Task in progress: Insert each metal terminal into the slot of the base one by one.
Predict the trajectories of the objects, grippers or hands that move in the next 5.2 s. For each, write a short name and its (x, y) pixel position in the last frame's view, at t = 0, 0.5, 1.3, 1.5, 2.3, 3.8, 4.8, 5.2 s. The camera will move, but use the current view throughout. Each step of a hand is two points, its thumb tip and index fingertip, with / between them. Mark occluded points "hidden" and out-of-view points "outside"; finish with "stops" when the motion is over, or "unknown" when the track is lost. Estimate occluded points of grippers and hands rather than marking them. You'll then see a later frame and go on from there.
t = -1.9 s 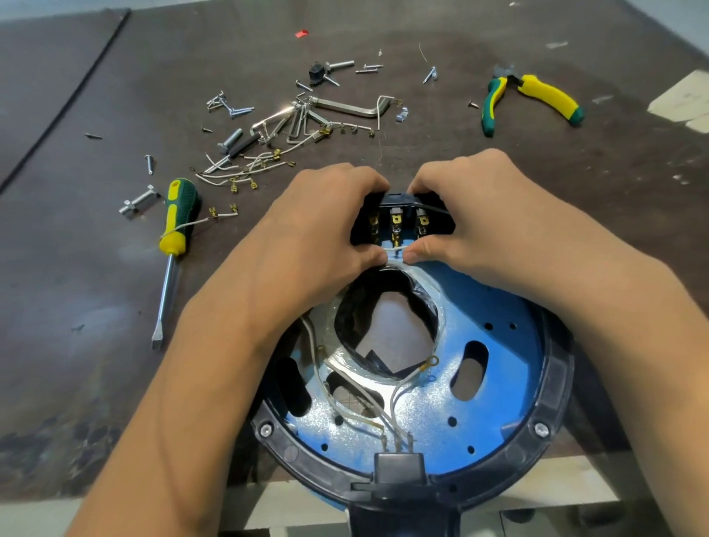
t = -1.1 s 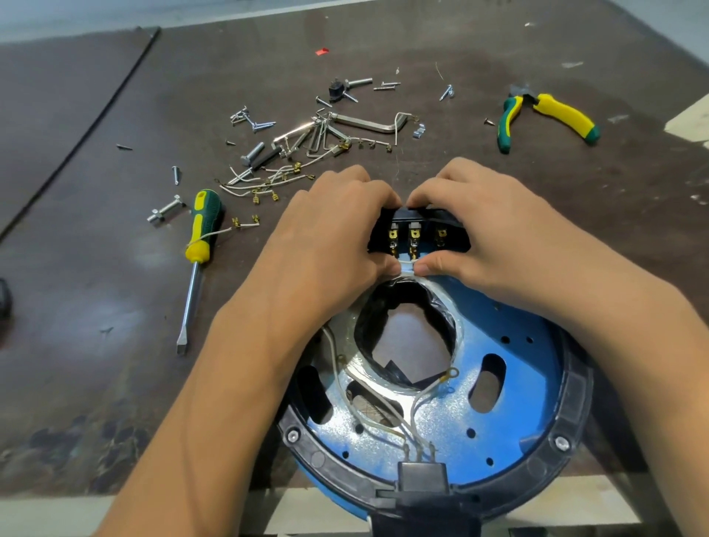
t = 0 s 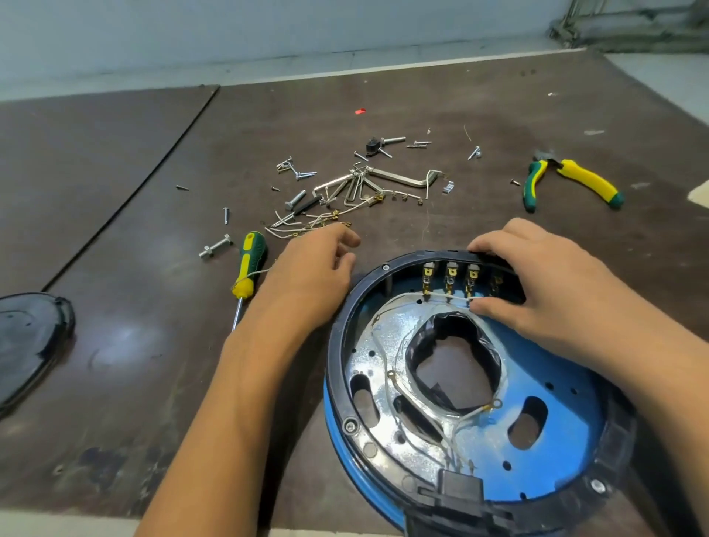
white wire with two brass terminals: (259, 271) (309, 257) (360, 271) (365, 274) (428, 284) (444, 302) stops
left hand: (349, 253)/(358, 240) (296, 268)/(303, 236) (357, 278)/(352, 265) (355, 270)/(355, 275) (430, 283)/(421, 277) (434, 302)/(425, 304) stops
right hand: (467, 305)/(464, 253) (460, 307)/(458, 249) (463, 310)/(455, 256) (465, 311)/(455, 255) (462, 302)/(455, 254) (461, 297)/(454, 252) (462, 297)/(459, 245) (459, 309)/(446, 308)

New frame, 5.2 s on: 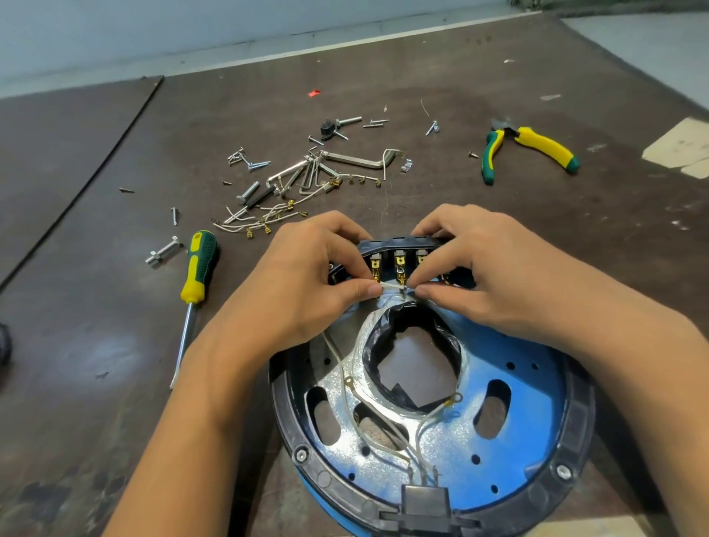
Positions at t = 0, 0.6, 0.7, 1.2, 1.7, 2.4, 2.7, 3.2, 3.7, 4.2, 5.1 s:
right hand: (411, 293)/(399, 293) (411, 292)/(391, 293) (411, 291)/(394, 295) (417, 278)/(398, 267) (417, 279)/(396, 278) (417, 290)/(390, 285) (421, 273)/(400, 268) (422, 277)/(398, 275) (419, 278)/(397, 275) (420, 277)/(398, 274) (417, 286)/(395, 289)

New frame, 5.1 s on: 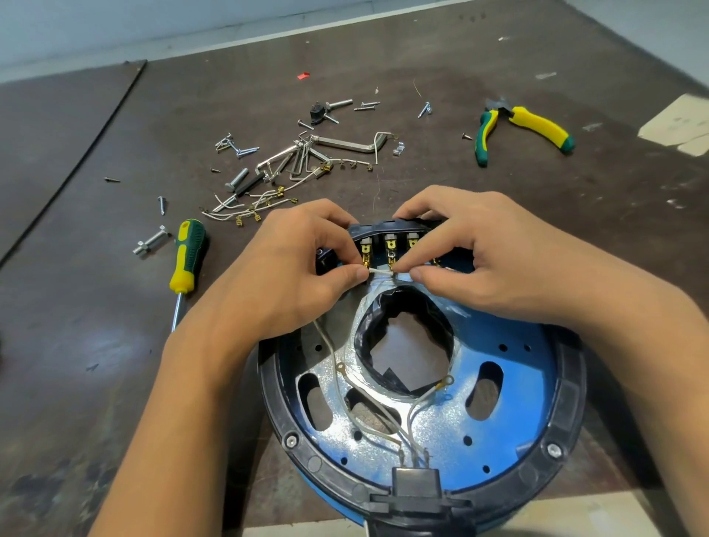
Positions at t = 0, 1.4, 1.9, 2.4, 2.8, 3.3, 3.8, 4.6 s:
right hand: (409, 270)/(387, 274) (390, 265)/(377, 216) (388, 266)/(375, 216) (387, 265)/(376, 219) (390, 263)/(377, 219) (393, 256)/(377, 219) (398, 253)/(381, 220) (399, 250)/(376, 217)

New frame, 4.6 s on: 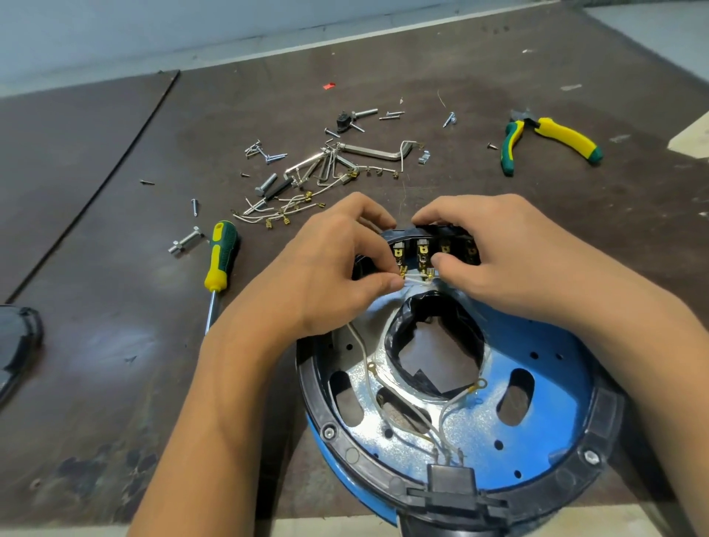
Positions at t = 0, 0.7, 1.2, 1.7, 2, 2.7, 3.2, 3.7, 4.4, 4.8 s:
white wire with two brass terminals: (411, 277) (315, 257) (315, 257) (315, 257) hidden hidden hidden hidden hidden hidden
white wire with brass terminal: hidden hidden (287, 211) (292, 197) (387, 219) (412, 253) (416, 271) (404, 276) stops
left hand: (403, 280)/(398, 283) (307, 234)/(307, 247) (273, 223)/(267, 194) (304, 199)/(295, 175) (390, 220)/(385, 195) (422, 260)/(422, 212) (417, 273)/(401, 284) (401, 280)/(394, 288) stops
right hand: (431, 256)/(408, 223) (415, 254)/(404, 222) (414, 250)/(402, 226) (415, 254)/(404, 223) (438, 230)/(416, 200) (423, 253)/(433, 256) (429, 267)/(432, 270) (415, 274)/(410, 232) (411, 280)/(408, 249) (409, 287)/(402, 283)

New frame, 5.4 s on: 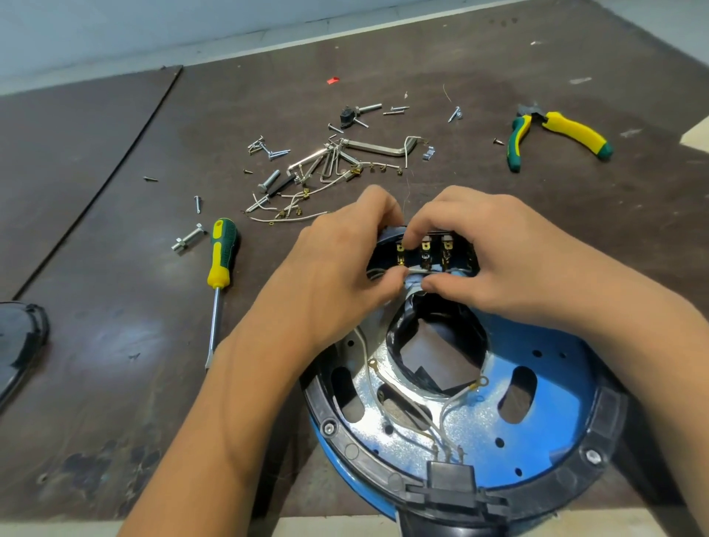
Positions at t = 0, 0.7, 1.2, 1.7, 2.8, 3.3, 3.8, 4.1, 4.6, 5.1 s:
white wire with brass terminal: (405, 270) (410, 271) (394, 268) (415, 270) (413, 270) (410, 270) (390, 264) (389, 264) (389, 265) (418, 268)
left hand: (408, 273)/(399, 225) (404, 267)/(407, 194) (410, 277)/(411, 255) (401, 268)/(421, 269) (396, 269)/(421, 269) (395, 271)/(418, 271) (413, 274)/(420, 270) (410, 271)/(424, 266) (414, 270)/(421, 266) (414, 268)/(417, 263)
right hand: (413, 285)/(392, 250) (426, 279)/(410, 225) (437, 263)/(412, 209) (429, 262)/(410, 212) (426, 264)/(417, 223) (425, 259)/(418, 221) stops

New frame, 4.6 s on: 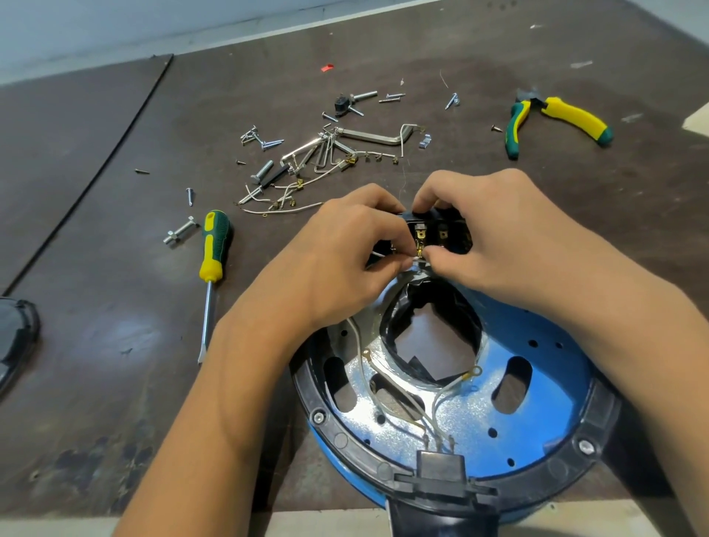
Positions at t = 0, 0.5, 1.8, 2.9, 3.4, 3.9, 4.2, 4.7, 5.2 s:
white wire with brass terminal: (383, 256) (413, 258) (418, 262) (369, 252) (369, 252) (369, 252) (369, 252) (369, 252) hidden
curved white wire with brass terminal: (284, 210) (284, 210) (284, 210) (284, 210) (294, 207) (288, 210) (353, 163) (440, 176) (441, 209)
left hand: (409, 261)/(416, 257) (409, 259)/(412, 253) (416, 255)/(418, 168) (332, 176)/(355, 169) (265, 235)/(288, 196) (268, 223)/(281, 188) (333, 195)/(335, 135) (407, 221)/(422, 154) (435, 229)/(432, 226)
right hand: (420, 248)/(413, 212) (420, 248)/(413, 213) (422, 237)/(410, 204) (425, 236)/(411, 204) (418, 236)/(406, 204) (418, 236)/(407, 204) (432, 199)/(433, 131) (479, 147)/(466, 123) (451, 186)/(444, 177)

